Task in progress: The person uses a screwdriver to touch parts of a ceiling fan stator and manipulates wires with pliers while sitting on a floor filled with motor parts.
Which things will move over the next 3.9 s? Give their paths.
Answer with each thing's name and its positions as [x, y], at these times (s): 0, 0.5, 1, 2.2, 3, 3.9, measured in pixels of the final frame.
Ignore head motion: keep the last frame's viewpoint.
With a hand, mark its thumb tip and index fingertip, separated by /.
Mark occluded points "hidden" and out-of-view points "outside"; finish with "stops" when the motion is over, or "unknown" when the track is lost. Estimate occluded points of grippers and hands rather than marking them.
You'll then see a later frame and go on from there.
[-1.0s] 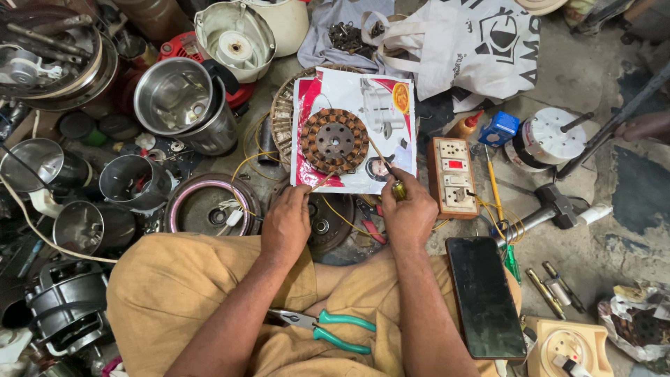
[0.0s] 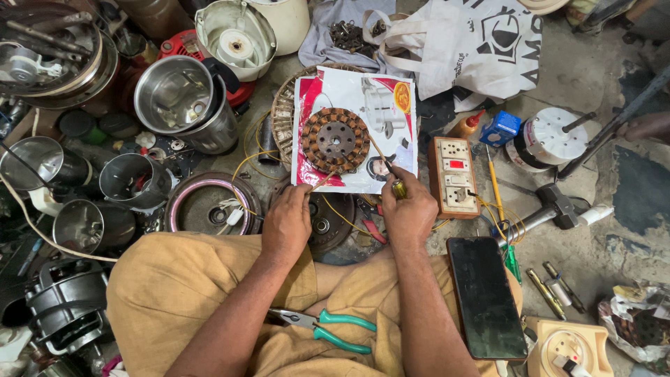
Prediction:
thin test probe with yellow wire: [315, 187] [315, 187] [316, 187] [315, 186] [318, 162] [309, 157]
left hand: [305, 200]/[307, 188] [305, 201]/[307, 188] [305, 200]/[307, 188] [304, 200]/[306, 188] [306, 178]/[308, 162] [303, 171]/[302, 158]

